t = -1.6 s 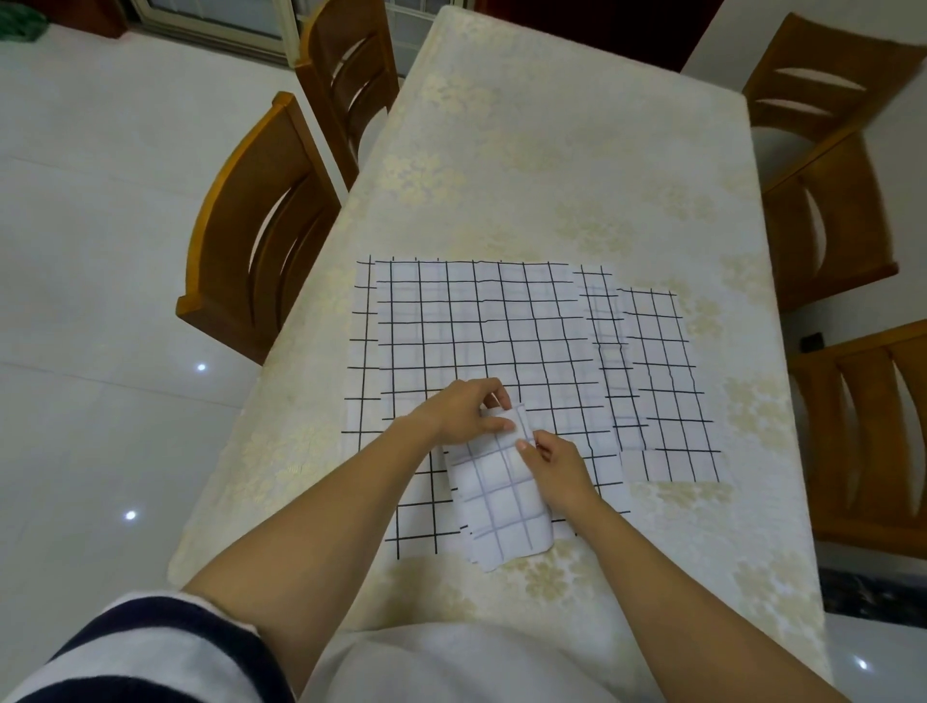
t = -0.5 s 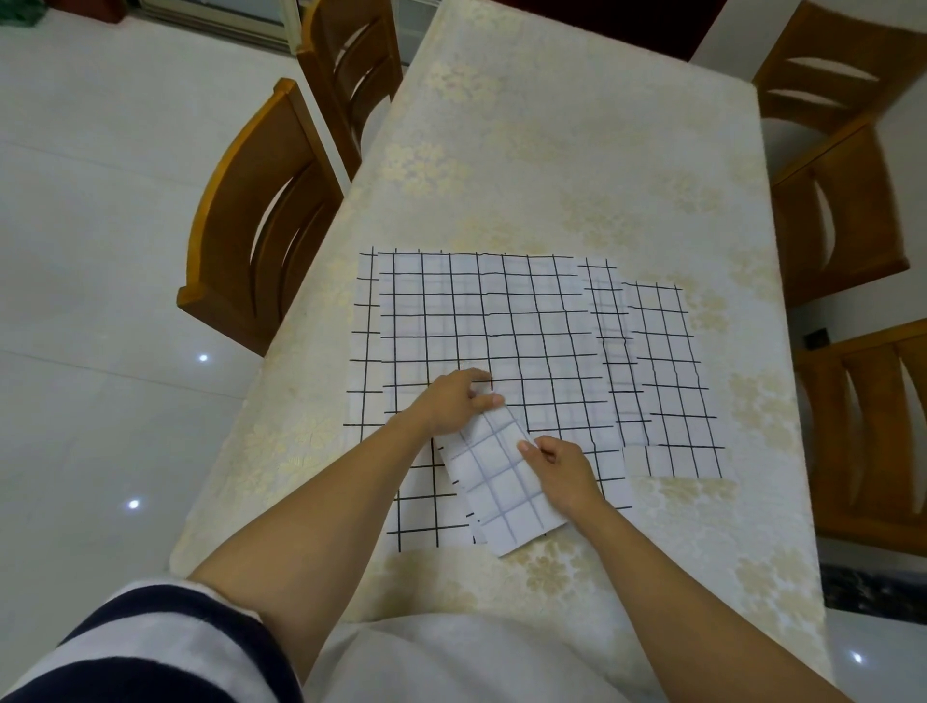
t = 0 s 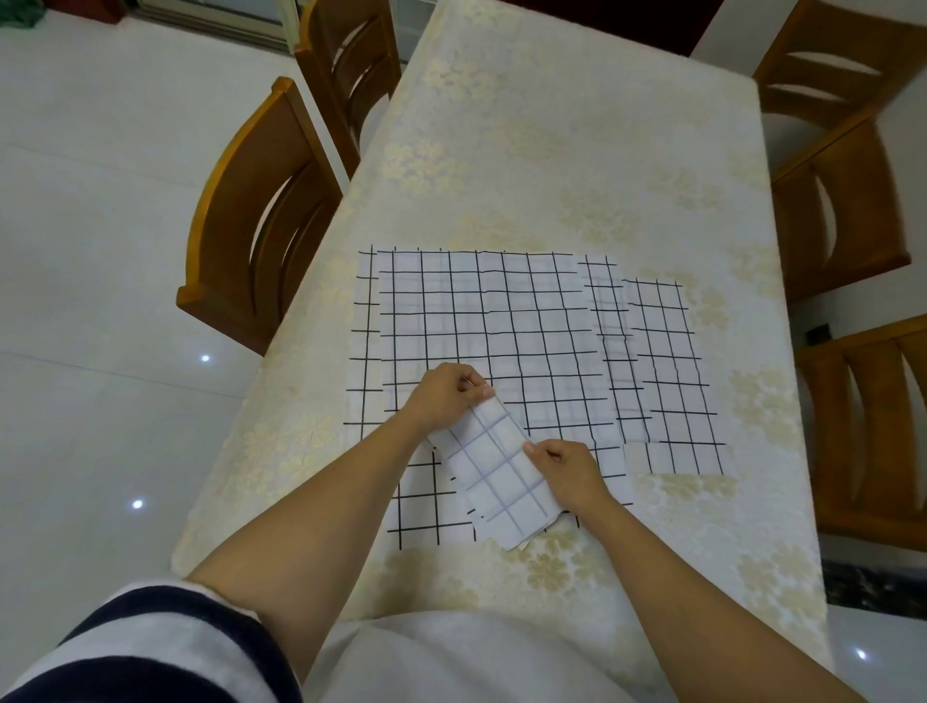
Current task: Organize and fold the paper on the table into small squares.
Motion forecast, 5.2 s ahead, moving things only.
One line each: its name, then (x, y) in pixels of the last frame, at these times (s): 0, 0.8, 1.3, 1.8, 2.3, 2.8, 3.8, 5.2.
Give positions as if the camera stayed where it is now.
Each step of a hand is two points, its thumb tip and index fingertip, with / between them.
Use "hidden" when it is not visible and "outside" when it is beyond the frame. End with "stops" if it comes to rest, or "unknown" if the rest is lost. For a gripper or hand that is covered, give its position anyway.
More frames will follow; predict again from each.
white grid-patterned paper: (497, 473) (511, 466) (509, 463) (506, 460) (505, 462) (524, 475) (518, 525) outside
left hand: (493, 388)/(483, 396) (454, 409)/(450, 393) (477, 447)/(482, 408) (493, 449)/(503, 405) (462, 438)/(468, 395) (487, 420)/(483, 412) (440, 528)/(451, 502) outside
right hand: (524, 444)/(523, 464) (577, 431)/(601, 422) (544, 471)/(553, 428) (511, 452)/(526, 407) (540, 446)/(558, 422) (569, 453)/(577, 455) (585, 524)/(590, 485) outside

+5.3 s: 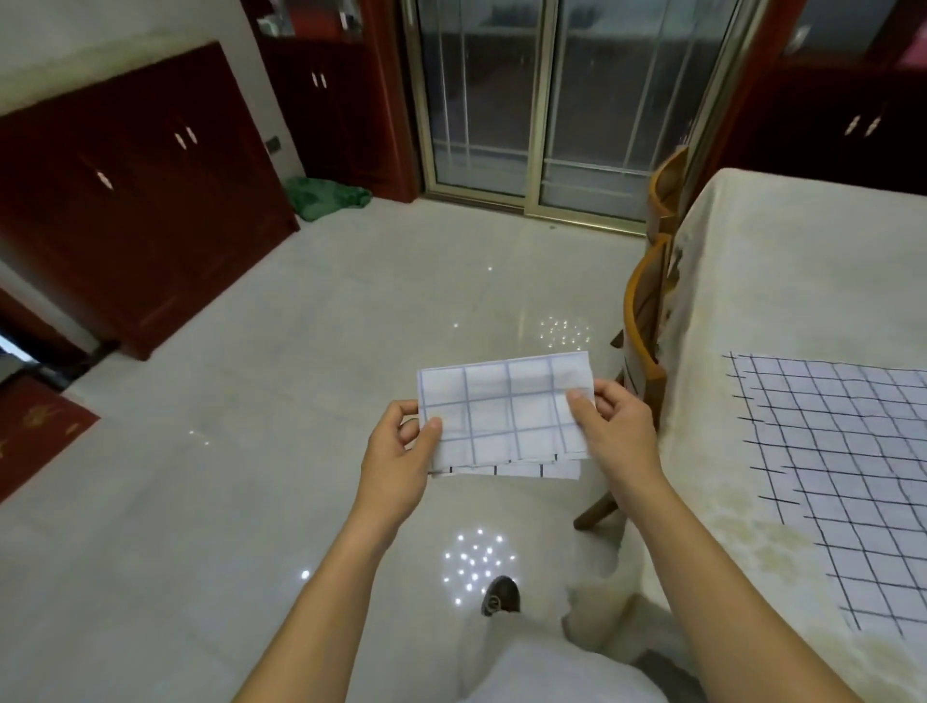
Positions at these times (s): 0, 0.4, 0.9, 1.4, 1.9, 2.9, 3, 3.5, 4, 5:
white grid-patterned paper: (507, 413) (414, 277) (506, 243) (538, 140) (540, 134) (629, 86) (636, 77) (670, 69) (745, 62) (767, 158)
left hand: (433, 419)/(433, 418) (346, 272)/(336, 260) (453, 227)/(456, 218) (500, 129)/(502, 123) (509, 122)/(511, 118) (609, 68)/(609, 66) (617, 60)/(618, 59) (654, 56)/(653, 54) (733, 48)/(733, 47) (780, 157)/(787, 164)
right hand: (572, 393)/(568, 391) (472, 257)/(468, 252) (557, 231)/(561, 226) (585, 125)/(590, 124) (576, 121)/(575, 127) (658, 84)/(659, 84) (666, 74)/(667, 75) (700, 68)/(703, 70) (776, 60)/(771, 64) (757, 155)/(760, 160)

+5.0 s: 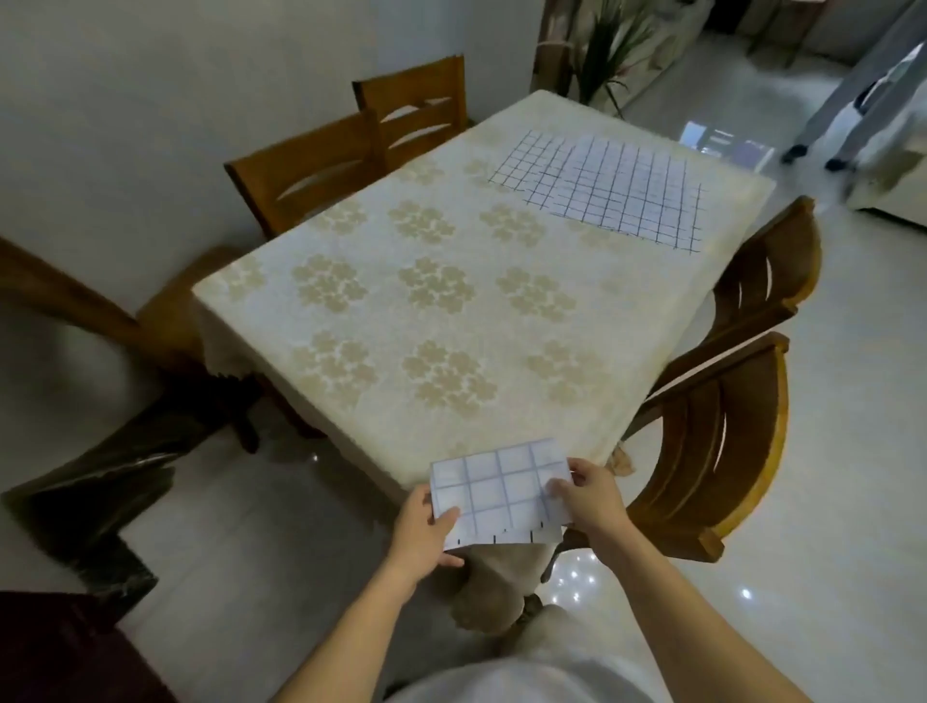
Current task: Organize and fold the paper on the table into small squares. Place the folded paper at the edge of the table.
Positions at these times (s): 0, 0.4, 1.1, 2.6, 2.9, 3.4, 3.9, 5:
white grid-patterned paper: (501, 494) (485, 448) (479, 424) stops
left hand: (454, 509)/(444, 493) (443, 483)/(417, 431) (487, 451)/(449, 402) (547, 504)/(552, 496) (608, 473)/(605, 466) outside outside outside/(917, 146)
right hand: (549, 477)/(551, 462) (533, 424)/(533, 410) (469, 428)/(460, 396) (615, 466)/(600, 453) (683, 452)/(661, 443) outside outside outside

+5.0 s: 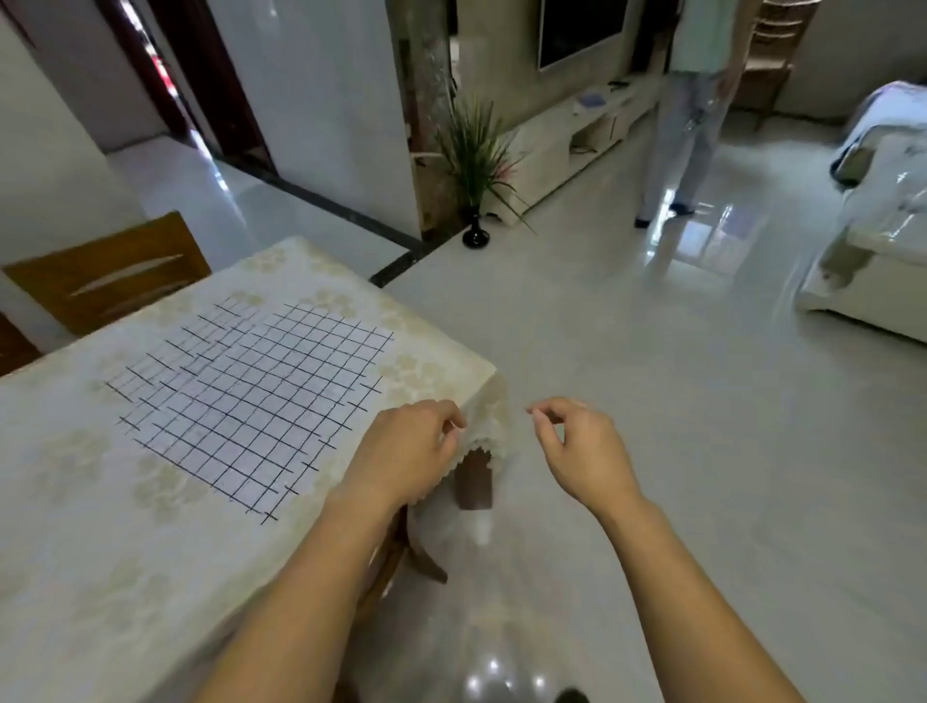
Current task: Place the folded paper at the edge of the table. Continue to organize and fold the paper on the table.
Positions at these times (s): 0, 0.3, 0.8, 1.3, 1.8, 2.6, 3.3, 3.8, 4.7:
white grid-patterned paper: (272, 404) (272, 404) (272, 404) (272, 404) (272, 404) (272, 404) (288, 394) (288, 392) (300, 376)
left hand: (453, 429)/(463, 422) (458, 368)/(460, 366) (459, 257)/(462, 257) (391, 263)/(389, 267) (391, 248)/(381, 256) (337, 274)/(325, 293) (357, 327)/(337, 357) (359, 315)/(343, 340) (346, 310)/(339, 334)
right hand: (538, 415)/(529, 417) (513, 348)/(505, 351) (505, 249)/(502, 252) (422, 241)/(422, 249) (403, 227)/(400, 234) (340, 238)/(340, 246) (324, 328)/(278, 332) (338, 329)/(289, 343) (322, 306)/(277, 311)

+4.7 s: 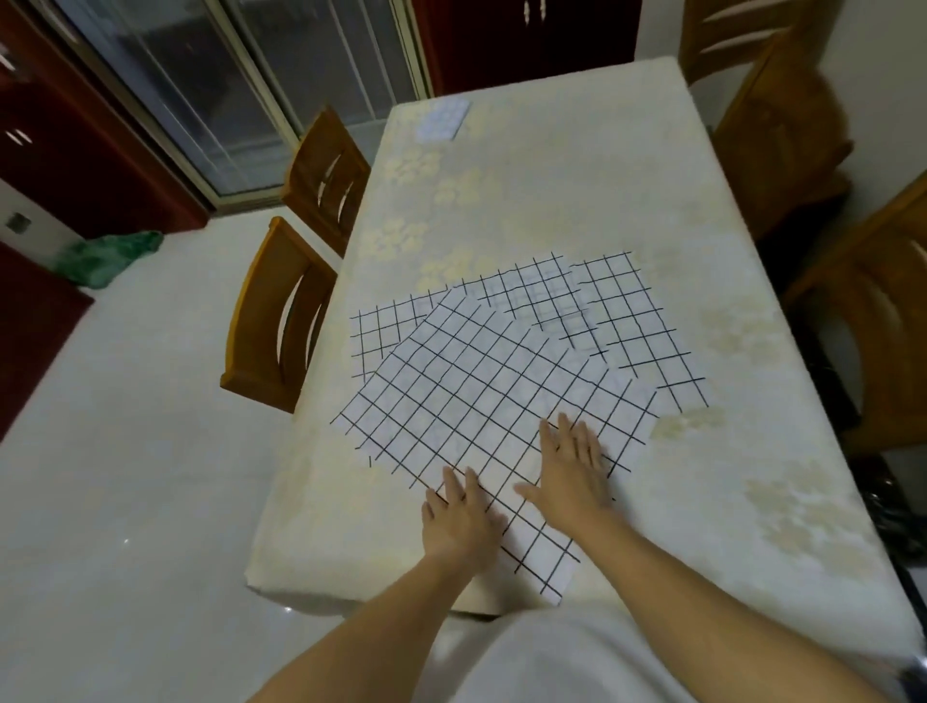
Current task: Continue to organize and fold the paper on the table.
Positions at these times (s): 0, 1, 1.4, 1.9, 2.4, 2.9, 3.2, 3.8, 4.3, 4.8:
white grid-patterned paper: (492, 413) (527, 427) (533, 427) (536, 432) (536, 440) (527, 434) (530, 429) (527, 425) (527, 427) (507, 414)
left hand: (495, 510)/(463, 467) (489, 522)/(482, 473) (510, 492)/(498, 439) (506, 431)/(501, 392) (499, 393)/(493, 349) (473, 397)/(442, 344) (508, 512)/(493, 433) (524, 490)/(514, 416) (531, 495)/(526, 421) (514, 482)/(516, 412)
right hand: (513, 475)/(551, 414) (543, 519)/(542, 421) (506, 490)/(518, 424) (516, 419)/(524, 380) (505, 380)/(511, 345) (530, 384)/(544, 346) (535, 480)/(545, 435) (629, 461)/(688, 427) (650, 419)/(666, 405) (535, 381)/(527, 358)

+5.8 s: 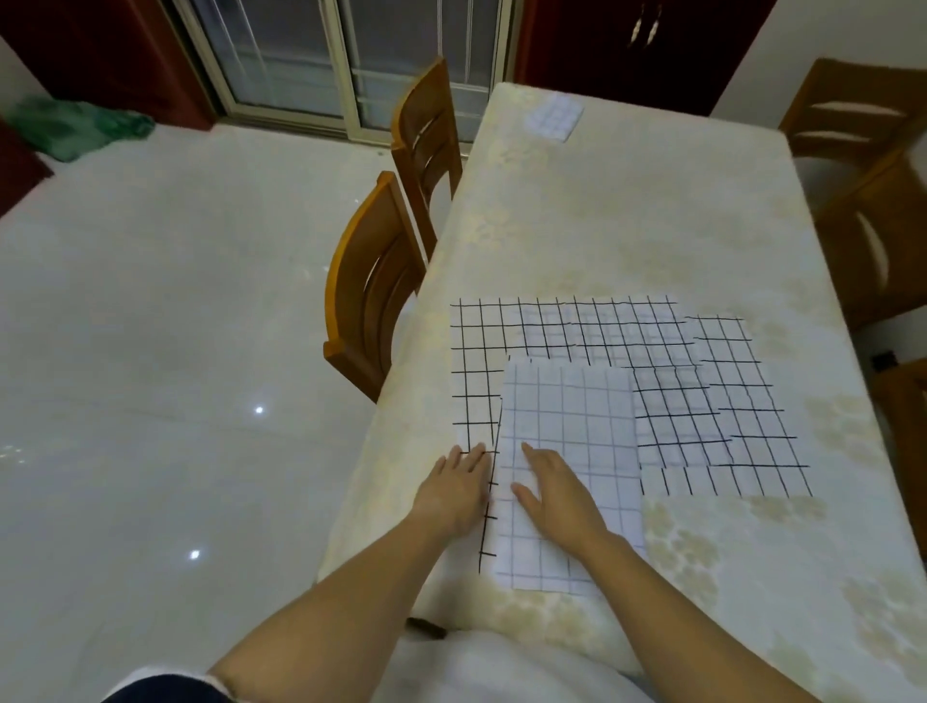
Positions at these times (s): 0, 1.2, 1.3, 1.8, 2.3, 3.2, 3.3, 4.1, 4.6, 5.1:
left hand: (481, 485)/(484, 446) (581, 526)/(600, 464) (598, 543)/(630, 480) (577, 540)/(628, 498) (602, 536)/(632, 501) (610, 550)/(645, 520) (609, 562)/(643, 527) (601, 558)/(638, 517) (592, 534)/(637, 507) (608, 521)/(658, 517)
right hand: (512, 481)/(526, 439) (620, 449)/(625, 420) (629, 447)/(631, 418) (633, 437)/(637, 406) (636, 397)/(641, 368) (634, 493)/(638, 455) (634, 497)/(639, 457) (628, 401)/(635, 370) (653, 499)/(652, 506) (641, 538)/(639, 546)

